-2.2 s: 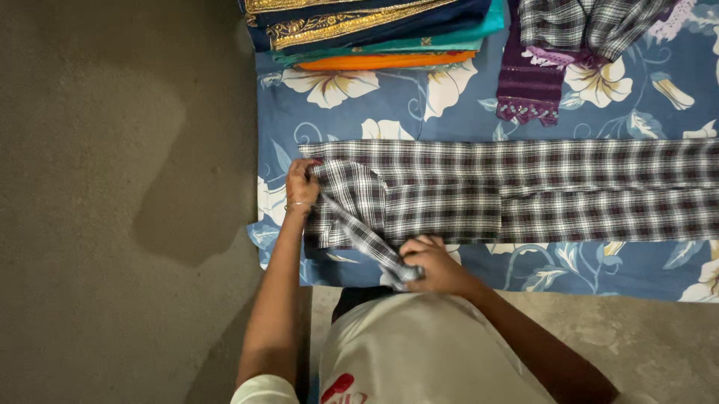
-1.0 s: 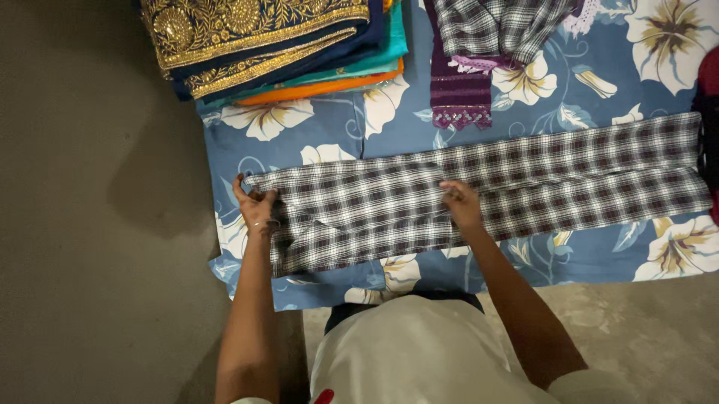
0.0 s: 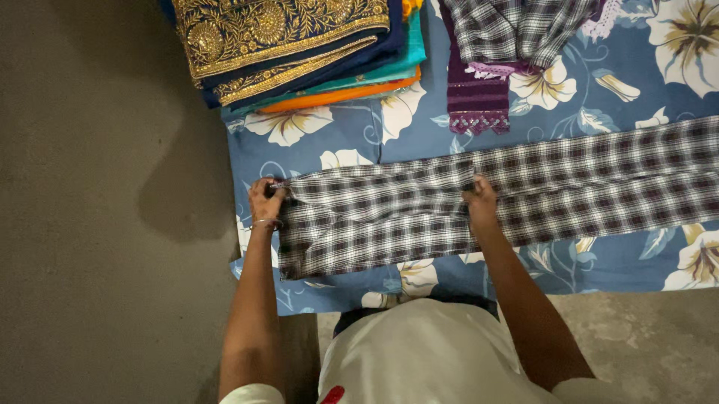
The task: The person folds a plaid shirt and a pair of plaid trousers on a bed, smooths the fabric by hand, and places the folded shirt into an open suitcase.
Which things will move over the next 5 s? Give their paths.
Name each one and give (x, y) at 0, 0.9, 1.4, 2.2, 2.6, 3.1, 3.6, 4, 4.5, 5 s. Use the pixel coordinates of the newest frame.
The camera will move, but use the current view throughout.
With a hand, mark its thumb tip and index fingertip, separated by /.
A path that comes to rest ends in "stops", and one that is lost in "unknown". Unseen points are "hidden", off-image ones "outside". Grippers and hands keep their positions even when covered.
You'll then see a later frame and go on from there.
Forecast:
black and white plaid collared shirt: (500, 199) (498, 196) (498, 196) (498, 196) (490, 193) (489, 195) (485, 192) (436, 204) (419, 210) (403, 218)
left hand: (279, 186)/(274, 182) (374, 218)/(367, 188) (406, 223)/(413, 189) (503, 215)/(515, 186) (502, 218)/(512, 193) (502, 218)/(512, 193) (548, 200)/(536, 187) (519, 186)/(482, 185) (466, 196)/(454, 196) (393, 216)/(391, 205)
right hand: (459, 191)/(464, 173) (433, 227)/(430, 199) (480, 228)/(479, 204) (674, 175)/(699, 163) (666, 162)/(709, 153) (661, 162)/(692, 160) (640, 177)/(665, 159) (548, 213)/(556, 188) (546, 201)/(548, 187) (486, 215)/(489, 199)

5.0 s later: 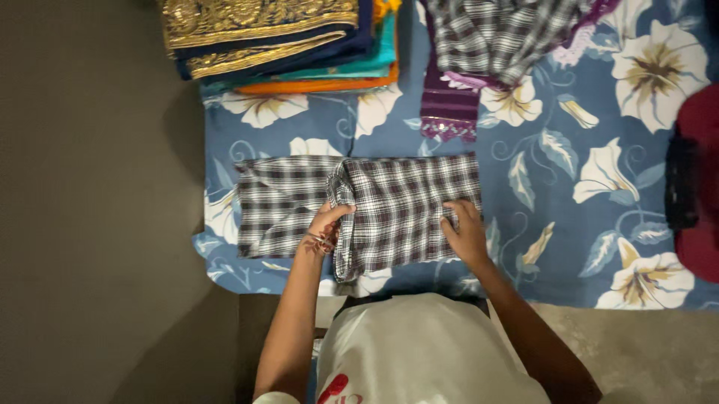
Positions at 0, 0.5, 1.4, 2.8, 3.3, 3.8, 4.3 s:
black and white plaid collared shirt: (365, 213) (352, 210) (355, 203) (474, 192) stops
left hand: (350, 210)/(352, 199) (279, 204)/(280, 196) (264, 204)/(232, 191) (494, 234)/(497, 204) (425, 199)/(408, 173) (470, 194)/(463, 163) (441, 173)/(430, 140)
right hand: (443, 219)/(446, 204) (400, 224)/(402, 210) (449, 197)/(445, 197) (479, 211)/(482, 192) (579, 212)/(596, 193) (469, 187)/(469, 158) (548, 164)/(567, 141)

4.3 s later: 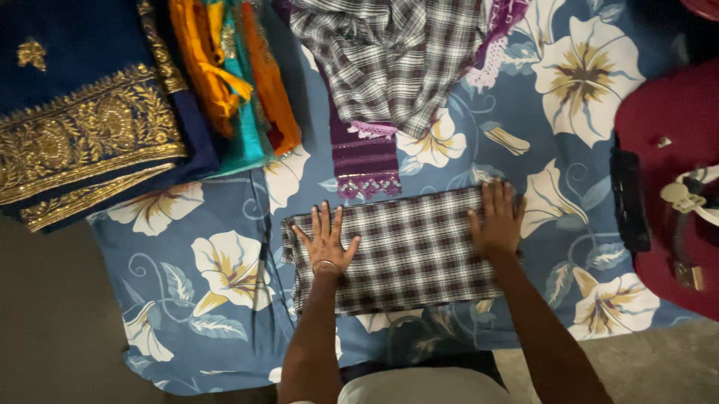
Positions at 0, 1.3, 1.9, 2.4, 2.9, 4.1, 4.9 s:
black and white plaid collared shirt: (398, 251) (398, 251) (400, 259) (428, 270) (467, 245) (467, 244) (537, 244)
left hand: (359, 237)/(339, 207) (309, 297)/(279, 282) (314, 302)/(315, 287) (382, 323)/(368, 291) (557, 332)/(534, 291) (417, 255)/(399, 232) (477, 270)/(467, 260)
right hand: (468, 213)/(484, 184) (459, 263)/(482, 240) (389, 296)/(397, 266) (412, 250)/(403, 225) (529, 227)/(512, 218) (504, 269)/(509, 244) (607, 229)/(610, 215)

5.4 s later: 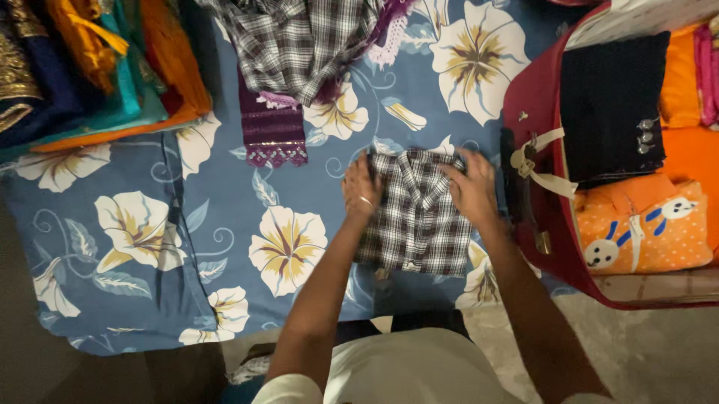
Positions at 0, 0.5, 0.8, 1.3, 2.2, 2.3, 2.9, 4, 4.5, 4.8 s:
black and white plaid collared shirt: (418, 211) (416, 212) (413, 212) (413, 212) (413, 212) (413, 212) (418, 227) (436, 392) outside (665, 398)
left hand: (380, 176)/(363, 149) (373, 169)/(360, 163) (391, 194)/(383, 169) (414, 252)/(413, 223) (393, 198)/(384, 164) (383, 204)/(361, 169) (375, 239)/(358, 219) outside/(372, 368) (445, 402)/(454, 360) (515, 371)/(529, 353)
right hand: (454, 180)/(446, 168) (446, 193)/(441, 183) (434, 186)/(435, 172) (412, 227)/(421, 199) (431, 190)/(448, 161) (440, 197)/(465, 171) (448, 235)/(460, 223) (497, 352)/(483, 319) (636, 366)/(604, 323) outside/(685, 320)

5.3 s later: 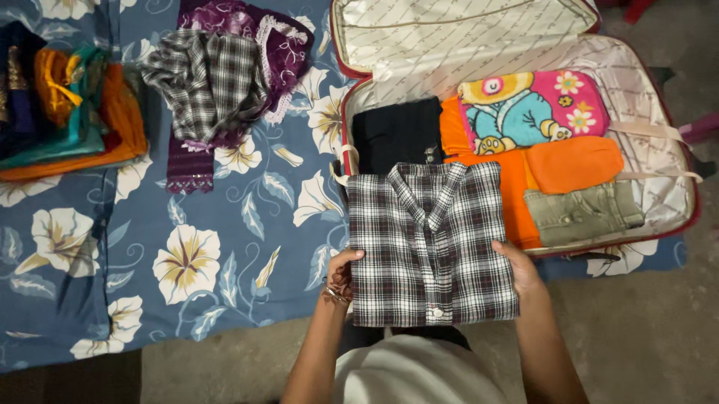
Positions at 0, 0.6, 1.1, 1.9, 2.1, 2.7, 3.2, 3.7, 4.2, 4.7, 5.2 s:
black and white plaid collared shirt: (431, 245) (428, 222) (433, 206) (583, 179) (601, 184) (591, 181) (588, 180) (581, 189) (604, 171) stops
left hand: (361, 252)/(376, 242) (361, 213)/(374, 215) (368, 194)/(387, 198) (533, 194)/(530, 190) (551, 210)/(535, 194) (548, 221)/(541, 224) (555, 217)/(543, 202) (549, 224)/(509, 207) (598, 179)/(590, 139) (584, 184)/(567, 150) (615, 213)/(607, 172)
right hand: (492, 244)/(474, 239) (486, 229)/(469, 229) (488, 209)/(472, 207) (631, 182)/(612, 172) (648, 187)/(633, 169) (648, 174)/(657, 154) (640, 195)/(654, 158) (637, 209)/(646, 169) (593, 152)/(600, 124) (582, 159)/(588, 134) (617, 170)/(609, 151)

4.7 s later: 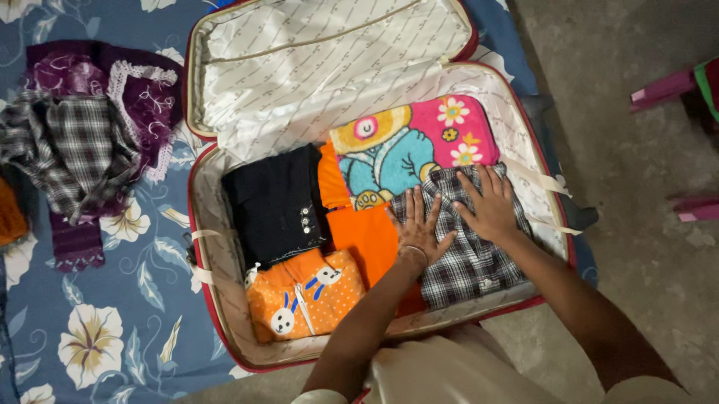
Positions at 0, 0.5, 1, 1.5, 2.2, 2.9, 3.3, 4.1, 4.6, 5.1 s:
left hand: (455, 235)/(438, 194) (476, 278)/(470, 229) (477, 301)/(484, 257) (452, 306)/(472, 274) (432, 231)/(420, 188) (323, 285)/(291, 236) (317, 289)/(293, 237) (310, 304)/(289, 250) (277, 282)/(250, 245) (143, 264)/(134, 252)
right hand: (454, 205)/(460, 172) (482, 225)/(474, 202) (509, 272)/(504, 264) (509, 271)/(505, 267) (460, 199)/(464, 165) (338, 293)/(310, 263) (331, 296)/(305, 264) (320, 314)/(292, 276) (294, 265)/(287, 250) (175, 266)/(162, 260)

